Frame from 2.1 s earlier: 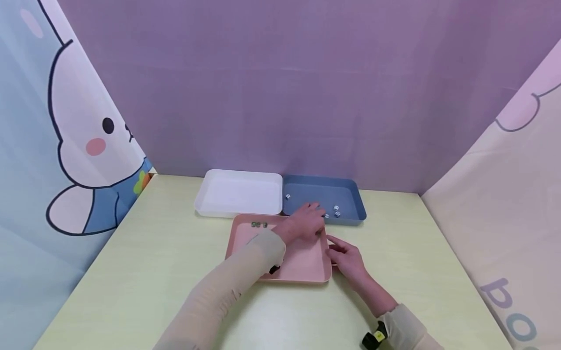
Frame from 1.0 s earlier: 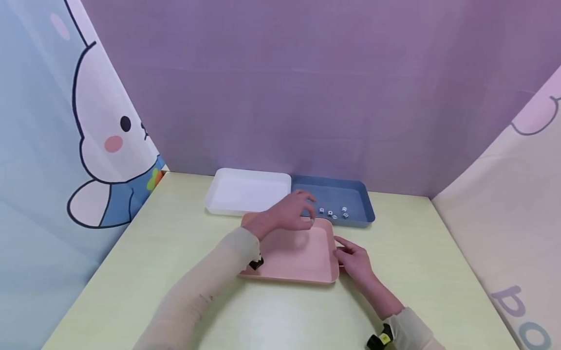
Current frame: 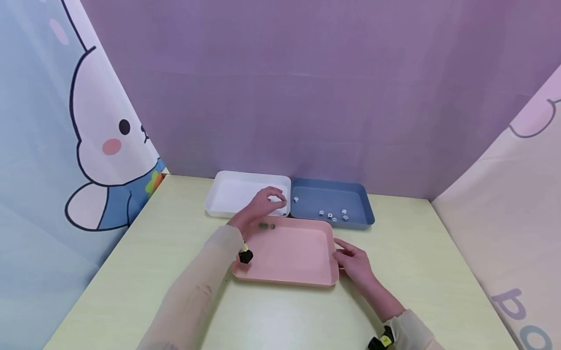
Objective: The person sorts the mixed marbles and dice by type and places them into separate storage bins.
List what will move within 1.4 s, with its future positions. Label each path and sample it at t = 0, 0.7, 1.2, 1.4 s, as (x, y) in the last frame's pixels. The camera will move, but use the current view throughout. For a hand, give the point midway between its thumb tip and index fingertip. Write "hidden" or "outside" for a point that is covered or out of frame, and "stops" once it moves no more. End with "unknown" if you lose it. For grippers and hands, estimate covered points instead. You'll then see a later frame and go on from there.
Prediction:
green glass marble: (285, 202) (289, 201) (289, 200) (279, 214)

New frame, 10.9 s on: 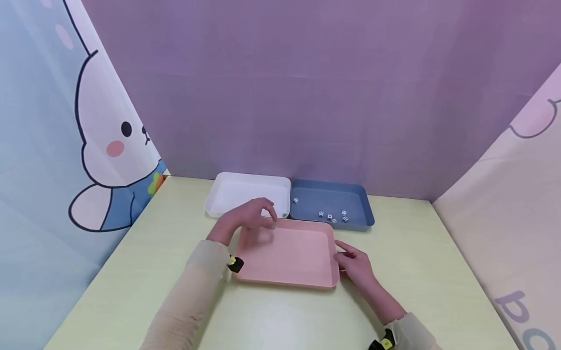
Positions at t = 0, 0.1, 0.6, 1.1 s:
green glass marble: (274, 223) (278, 218) (284, 200) (287, 195)
left hand: (273, 225) (276, 221) (283, 200) (287, 195)

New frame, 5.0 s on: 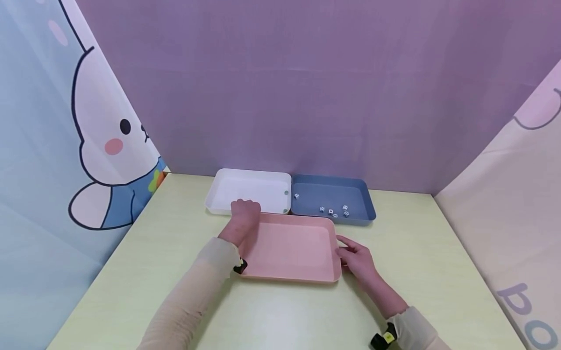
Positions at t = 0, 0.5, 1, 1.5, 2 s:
green glass marble: hidden hidden (268, 223) (281, 203) (284, 200)
left hand: (250, 218) (251, 218) (266, 222) (280, 204) (283, 200)

